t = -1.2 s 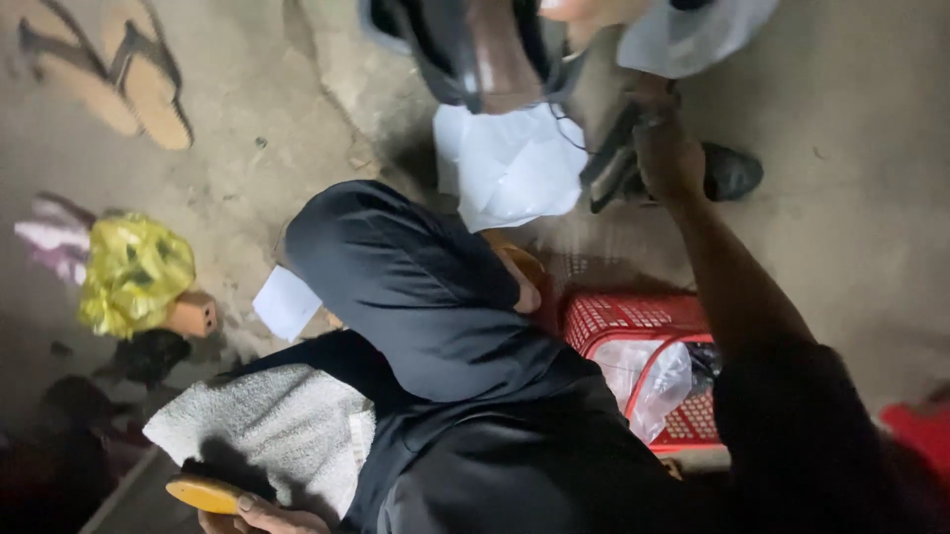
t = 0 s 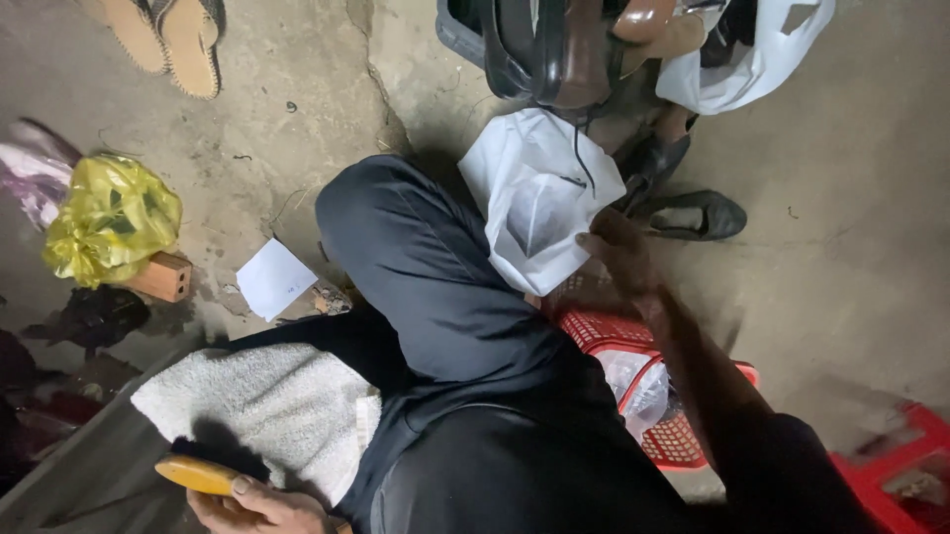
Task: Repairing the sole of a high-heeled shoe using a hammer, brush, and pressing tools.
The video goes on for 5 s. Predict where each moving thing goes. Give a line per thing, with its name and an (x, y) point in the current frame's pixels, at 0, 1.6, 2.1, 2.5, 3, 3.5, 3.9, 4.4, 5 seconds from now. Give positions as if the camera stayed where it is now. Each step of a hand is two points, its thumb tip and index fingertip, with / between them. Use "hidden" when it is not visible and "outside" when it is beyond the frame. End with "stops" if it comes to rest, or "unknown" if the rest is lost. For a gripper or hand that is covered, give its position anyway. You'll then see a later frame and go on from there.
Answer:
white plastic bag: (540, 196) outside stops
nude-pink high-heeled shoe: (672, 125) (672, 125) (678, 118) (680, 132) (484, 229) (204, 451) (174, 462) (169, 503) (237, 434)
wooden shoe brush: (205, 478) hidden hidden hidden (243, 411) (252, 460) (298, 448) (263, 456) (336, 424)
right hand: (582, 240)/(598, 244) (469, 132)/(471, 118) (669, 113)/(702, 112) (677, 142)/(700, 147) (533, 273)/(542, 263) (278, 442)/(300, 430) (289, 473)/(296, 461) (273, 521)/(259, 505) (333, 447)/(265, 457)

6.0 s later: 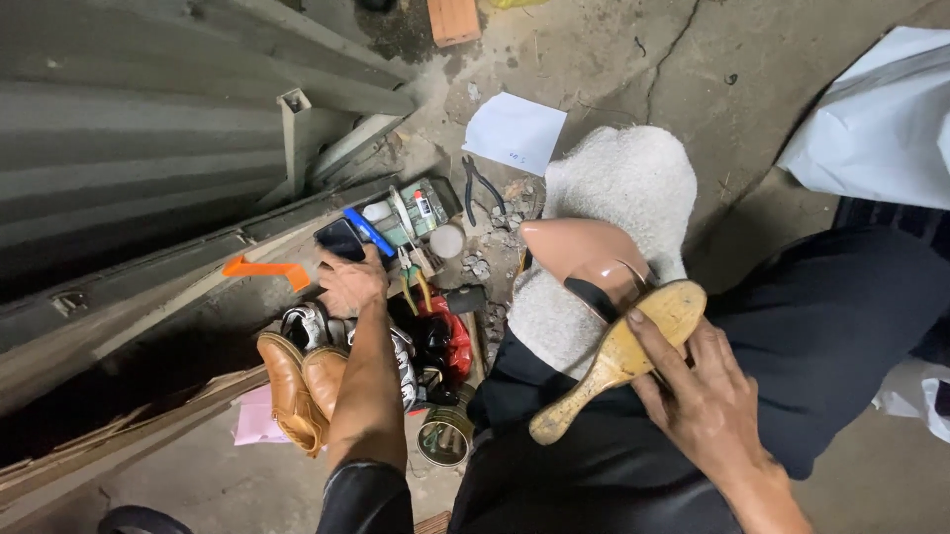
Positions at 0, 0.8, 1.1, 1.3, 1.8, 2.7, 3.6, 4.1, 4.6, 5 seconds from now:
nude-pink high-heeled shoe: (592, 264) (589, 268) (594, 282) (606, 278) (652, 248) (665, 243) (653, 253) (649, 257) (681, 230) (678, 226)
wooden shoe brush: (626, 353) (620, 351) (632, 353) (642, 359) (458, 241) (498, 271) (498, 271) (498, 271) hidden hidden
black rubber mallet: (465, 300) (465, 300) (465, 300) (465, 300) (465, 300) (466, 301) (465, 293) (462, 296) (532, 257) (568, 336)
left hand: (370, 243)/(313, 251) (516, 324)/(526, 334) (634, 413)/(613, 372) (636, 432)/(611, 383) (470, 280)/(460, 278) (481, 336)/(478, 323) (476, 324)/(449, 319) (466, 323)/(461, 324) (540, 296)/(532, 306) (581, 357)/(580, 352)
right hand: (638, 362)/(638, 320) (636, 361)/(631, 322) (641, 373)/(639, 335) (657, 396)/(711, 316) (692, 331)/(706, 284) (672, 338)/(720, 288) (595, 351)/(703, 281) (634, 340)/(704, 274) (647, 320)/(726, 243) (646, 317)/(715, 235)

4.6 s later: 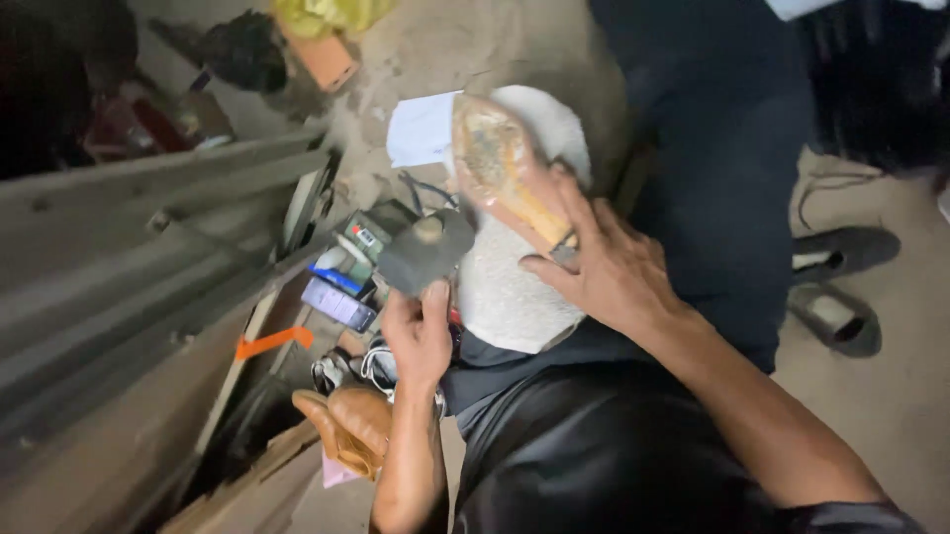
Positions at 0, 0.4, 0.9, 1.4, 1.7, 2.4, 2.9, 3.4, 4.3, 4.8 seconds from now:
nude-pink high-heeled shoe: (509, 174) (504, 172) (491, 162) (486, 161) (481, 157) (478, 158) (478, 158) (501, 176) (509, 202) (519, 213)
black rubber mallet: (425, 251) (459, 311) (451, 265) (456, 251) (466, 238) (462, 234) (464, 238) (444, 233) (415, 236) (409, 221)
left hand: (435, 284)/(435, 294) (456, 329)/(461, 323) (457, 291)/(459, 297) (457, 291)/(456, 304) (470, 269)/(479, 279) (468, 278)/(466, 289) (472, 274)/(471, 288) (455, 269)/(451, 299) (431, 261)/(446, 265) (429, 247)/(439, 267)
right hand: (522, 268)/(556, 166) (515, 267)/(547, 162) (505, 248)/(533, 135) (505, 257)/(526, 137) (505, 250)/(525, 133) (496, 252)/(522, 133) (498, 252)/(524, 133) (516, 256)/(541, 161) (530, 262)/(533, 185) (545, 260)/(542, 193)

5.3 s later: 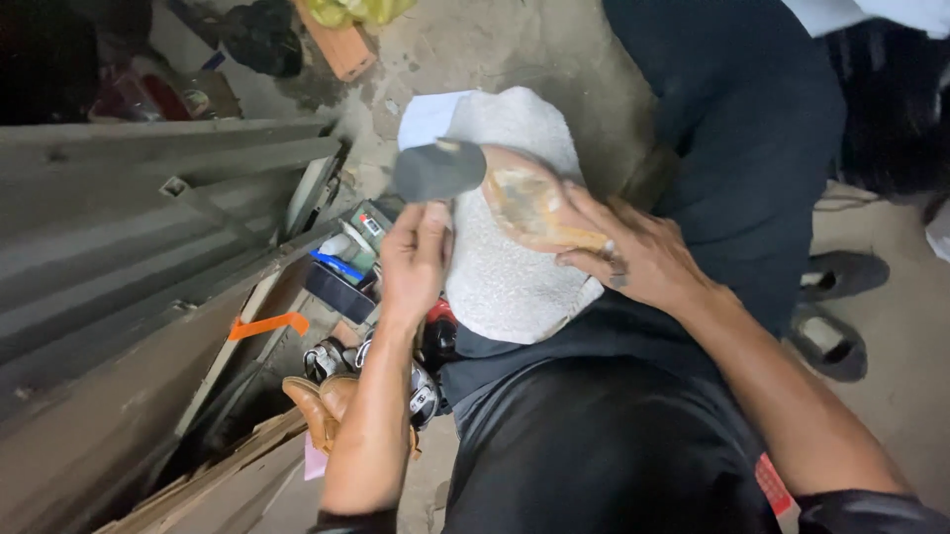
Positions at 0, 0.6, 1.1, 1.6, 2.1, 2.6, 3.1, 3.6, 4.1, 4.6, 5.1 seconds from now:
nude-pink high-heeled shoe: (540, 208) (531, 205) (516, 200) (517, 191) (518, 182) (528, 192) (517, 182) (489, 174) (487, 178) (509, 190) (503, 185)
black rubber mallet: (439, 171) (415, 153) (426, 148) (467, 163) (478, 170) (488, 178) (511, 190) (528, 190) (521, 197) (448, 183) (385, 175)
left hand: (438, 206)/(446, 235) (418, 190)/(434, 220) (424, 191)/(437, 212) (464, 208)/(462, 225) (474, 213)/(464, 222) (471, 229)/(459, 190) (483, 229)/(478, 208) (503, 220)/(504, 231) (491, 233)/(493, 215) (443, 238)/(435, 275) (398, 236)/(419, 225)
right hand: (563, 255)/(565, 187) (561, 255)/(556, 182) (533, 242)/(536, 146) (521, 230)/(538, 126) (522, 217)/(542, 116) (534, 240)/(560, 184) (528, 235)/(561, 186) (523, 231)/(560, 183) (522, 239)/(556, 188) (530, 239)/(560, 195) (531, 240)/(558, 196)

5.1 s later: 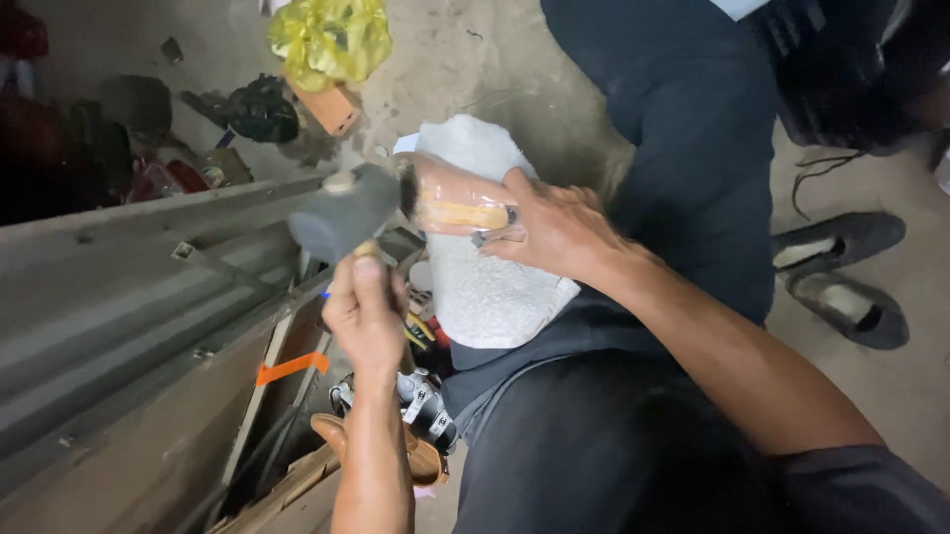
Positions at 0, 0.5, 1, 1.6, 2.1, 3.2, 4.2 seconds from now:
black rubber mallet: (346, 211) (337, 182) (350, 179) (351, 178) (357, 180) (365, 188) (365, 191)
left hand: (366, 262)/(384, 250) (351, 235)/(364, 211) (353, 231)/(369, 215) (361, 228)/(379, 212) (364, 231)/(386, 222) (375, 237)/(384, 220) (379, 240)/(387, 223)

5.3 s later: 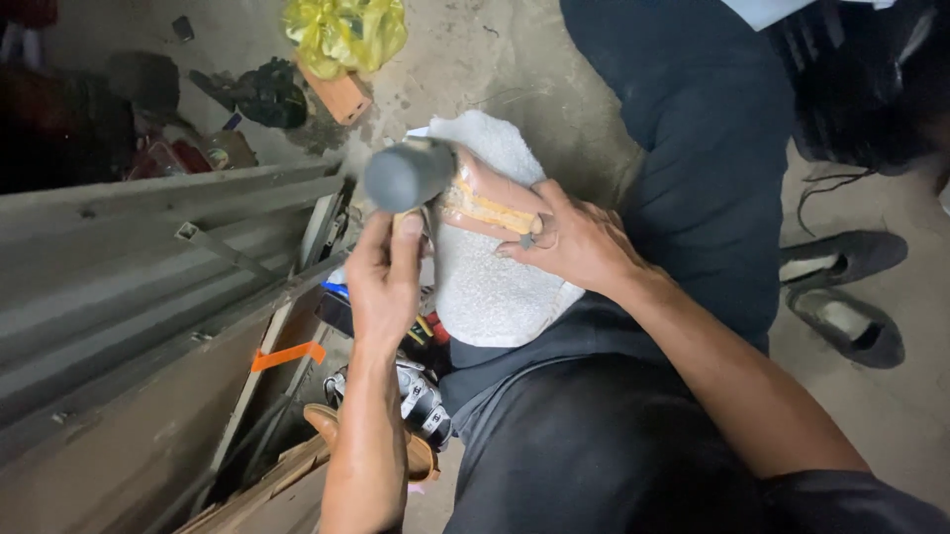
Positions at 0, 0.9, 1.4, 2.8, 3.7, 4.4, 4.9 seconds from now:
black rubber mallet: (408, 174) (409, 154) (402, 159) (412, 164) (366, 155) (387, 149) (397, 177)
left hand: (412, 215)/(426, 234) (416, 200)/(431, 207) (406, 206)/(424, 211) (415, 206)/(426, 190) (376, 204)/(401, 200) (379, 186)/(401, 186) (406, 220)/(409, 207)
right hand: (505, 251)/(531, 201) (509, 250)/(538, 206) (510, 252)/(539, 206) (512, 257)/(538, 212) (514, 256)/(541, 212) (524, 256)/(550, 208) (508, 240)/(542, 197)

